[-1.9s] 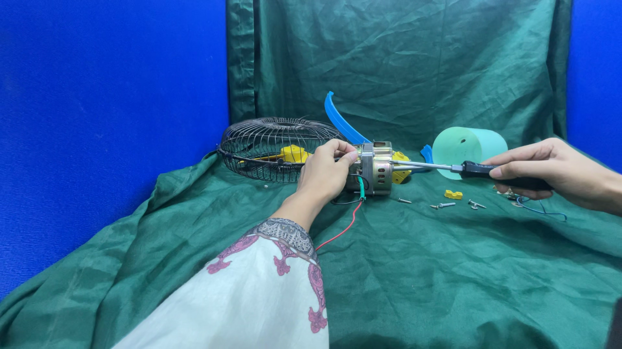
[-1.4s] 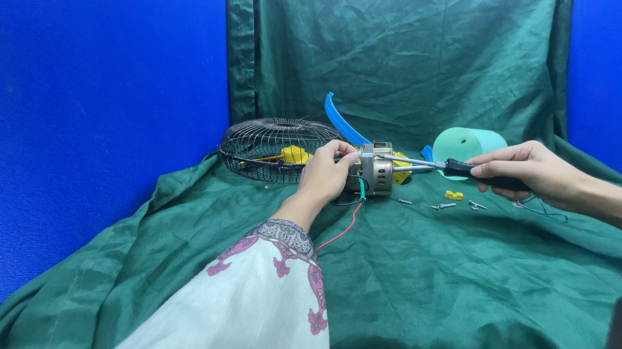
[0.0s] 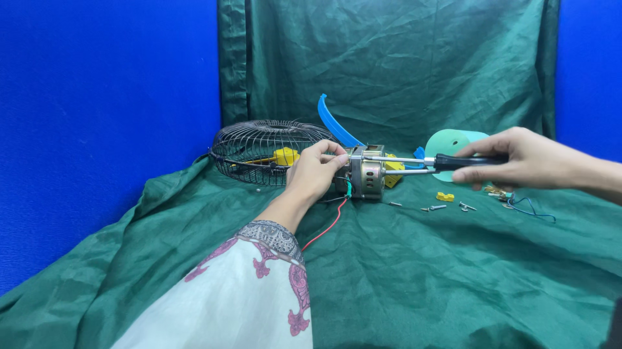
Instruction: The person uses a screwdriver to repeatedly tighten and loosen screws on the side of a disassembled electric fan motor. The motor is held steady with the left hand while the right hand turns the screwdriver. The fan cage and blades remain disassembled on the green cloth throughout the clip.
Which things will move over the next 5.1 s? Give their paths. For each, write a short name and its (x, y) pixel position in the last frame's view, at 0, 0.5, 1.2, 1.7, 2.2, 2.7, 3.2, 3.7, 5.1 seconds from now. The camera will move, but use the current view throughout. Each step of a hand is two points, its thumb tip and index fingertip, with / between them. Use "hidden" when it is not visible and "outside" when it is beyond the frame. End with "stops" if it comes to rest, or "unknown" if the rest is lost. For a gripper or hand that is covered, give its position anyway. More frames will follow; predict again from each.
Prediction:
black-handled screwdriver: (439, 162) (447, 161) (447, 138) (440, 147) (438, 164) (443, 145) (445, 158) (451, 184) (459, 200)
left hand: (346, 157)/(343, 156) (345, 157)/(344, 154) (345, 159)/(342, 156) (341, 156)/(340, 156) (341, 156)/(338, 156) (342, 155)/(340, 154) (347, 158)/(340, 162) (360, 150)/(352, 148) (385, 137)/(354, 162)
right hand: (461, 180)/(456, 168) (478, 150)/(466, 163) (474, 141)/(469, 123) (469, 139)/(459, 127) (471, 186)/(465, 168) (480, 163)/(465, 141) (472, 172)/(457, 136) (470, 203)/(457, 184) (435, 226)/(412, 221)

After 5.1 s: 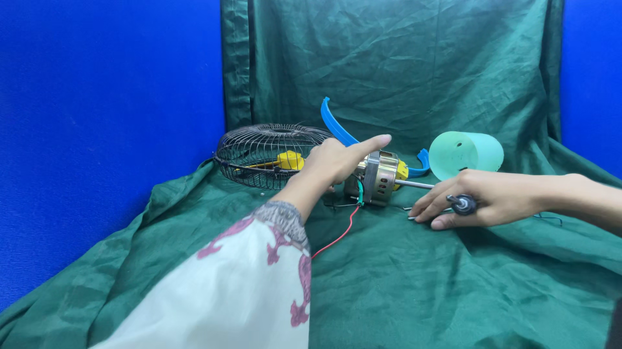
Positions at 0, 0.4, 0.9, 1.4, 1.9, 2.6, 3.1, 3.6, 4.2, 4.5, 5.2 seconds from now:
black-handled screwdriver: (462, 204) (455, 209) (469, 213) (480, 177) (486, 215) (459, 176) (451, 179) (459, 183) (455, 175) (456, 178) (463, 178)
metal fan motor with wires: (372, 177) (375, 178) (381, 175) (386, 182) (385, 182) (375, 184) stops
long silver bolt: hidden hidden hidden (483, 240) (487, 244) (454, 213) stops
left hand: (387, 140)/(356, 166) (407, 171)/(355, 158) (418, 205)/(360, 148) (409, 219)/(387, 157) (397, 205)/(384, 158) (387, 193)/(370, 157) (385, 195)/(374, 159) (384, 200)/(381, 161) (366, 175)/(363, 169) (370, 175)/(368, 164) (366, 171)/(366, 166)
right hand: (438, 230)/(415, 225) (458, 216)/(403, 208) (448, 222)/(416, 207) (448, 196)/(448, 203) (478, 242)/(472, 230) (447, 181)/(475, 200) (434, 185)/(468, 204) (458, 199)/(455, 181) (462, 189)/(447, 175) (468, 196)/(450, 175) (500, 171)/(483, 184)

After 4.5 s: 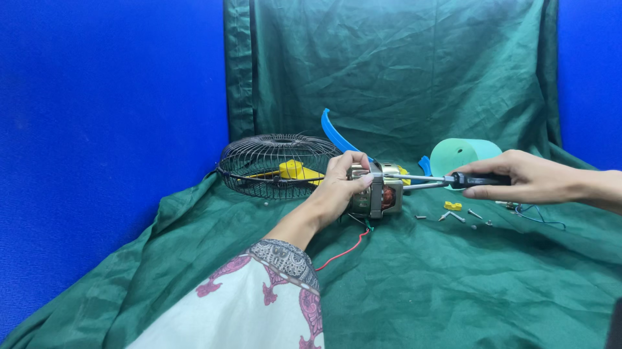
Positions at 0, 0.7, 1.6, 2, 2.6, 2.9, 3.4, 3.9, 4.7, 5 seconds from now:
black-handled screwdriver: (457, 180) (465, 181) (463, 174) (466, 153) (469, 161) (464, 180) (470, 166) (461, 188) (467, 172) (465, 171)
left hand: (371, 179)/(369, 168) (367, 176)/(367, 170) (365, 170)/(361, 171) (362, 171)/(359, 171) (359, 171)/(357, 173) (356, 170)/(355, 171) stops
right hand: (469, 198)/(451, 178) (501, 173)/(484, 186) (499, 167)/(488, 171) (526, 135)/(498, 145) (484, 130)/(476, 163) (474, 176)/(487, 198) (493, 183)/(472, 171) (493, 216)/(469, 180) (492, 151)/(488, 171) (490, 165)/(476, 171)

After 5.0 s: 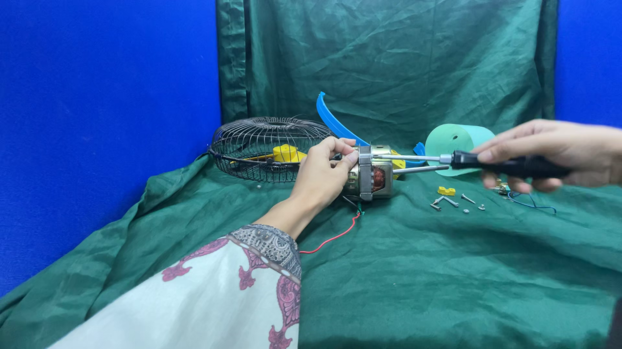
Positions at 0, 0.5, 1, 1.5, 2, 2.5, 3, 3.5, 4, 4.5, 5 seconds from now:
black-handled screwdriver: (465, 160) (462, 157) (460, 160) (465, 147) (461, 155) (463, 145) (460, 149) (460, 144) (451, 158) (440, 159) (446, 154)
right hand: (490, 153)/(475, 160) (491, 155)/(472, 150) (485, 159)/(477, 162) (492, 133)/(480, 142) (491, 177)/(471, 148) (496, 136)/(475, 137) (494, 162)/(472, 142) (486, 143)/(471, 135) (483, 152)/(468, 153) (459, 166)/(438, 151) (478, 149)/(463, 149)

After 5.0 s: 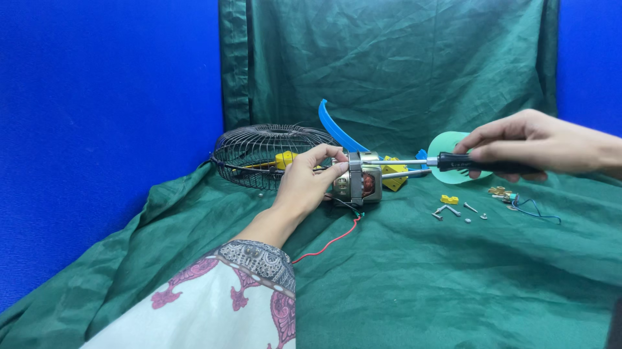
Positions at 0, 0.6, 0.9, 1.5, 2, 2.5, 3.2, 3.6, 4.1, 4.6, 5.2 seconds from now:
black-handled screwdriver: (447, 161) (445, 154) (443, 166) (445, 168) (447, 171) (445, 174) (445, 166) (449, 166) (447, 165) (452, 162) (450, 160)
right hand: (480, 156)/(464, 156) (481, 141)/(466, 140) (483, 164)/(463, 146) (476, 143)/(462, 180) (473, 138)/(454, 168) (466, 154)/(464, 184) (478, 175)/(460, 162) (478, 151)/(467, 168) (478, 140)/(468, 168) (490, 146)/(471, 163) (480, 145)/(467, 160)

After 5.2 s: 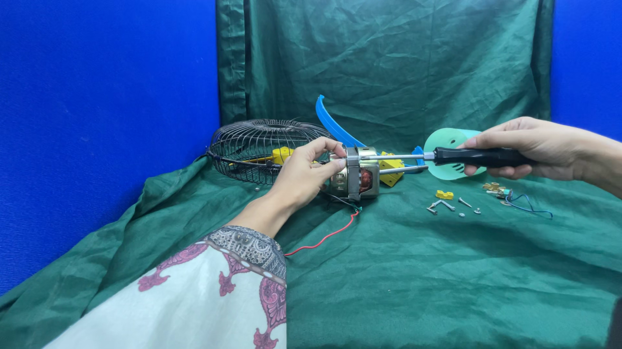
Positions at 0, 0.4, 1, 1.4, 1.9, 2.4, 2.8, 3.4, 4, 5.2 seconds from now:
black-handled screwdriver: (446, 156) (439, 159) (446, 161) (443, 148) (444, 146) (439, 170) (443, 159) (442, 161) (443, 144) (443, 151)
right hand: (476, 140)/(463, 156) (467, 177)/(457, 159) (479, 137)/(468, 167) (482, 150)/(462, 139) (481, 132)/(471, 141) (467, 198)/(464, 181) (479, 159)/(461, 152) (475, 188)/(453, 156) (483, 126)/(457, 109) (470, 152)/(455, 136)

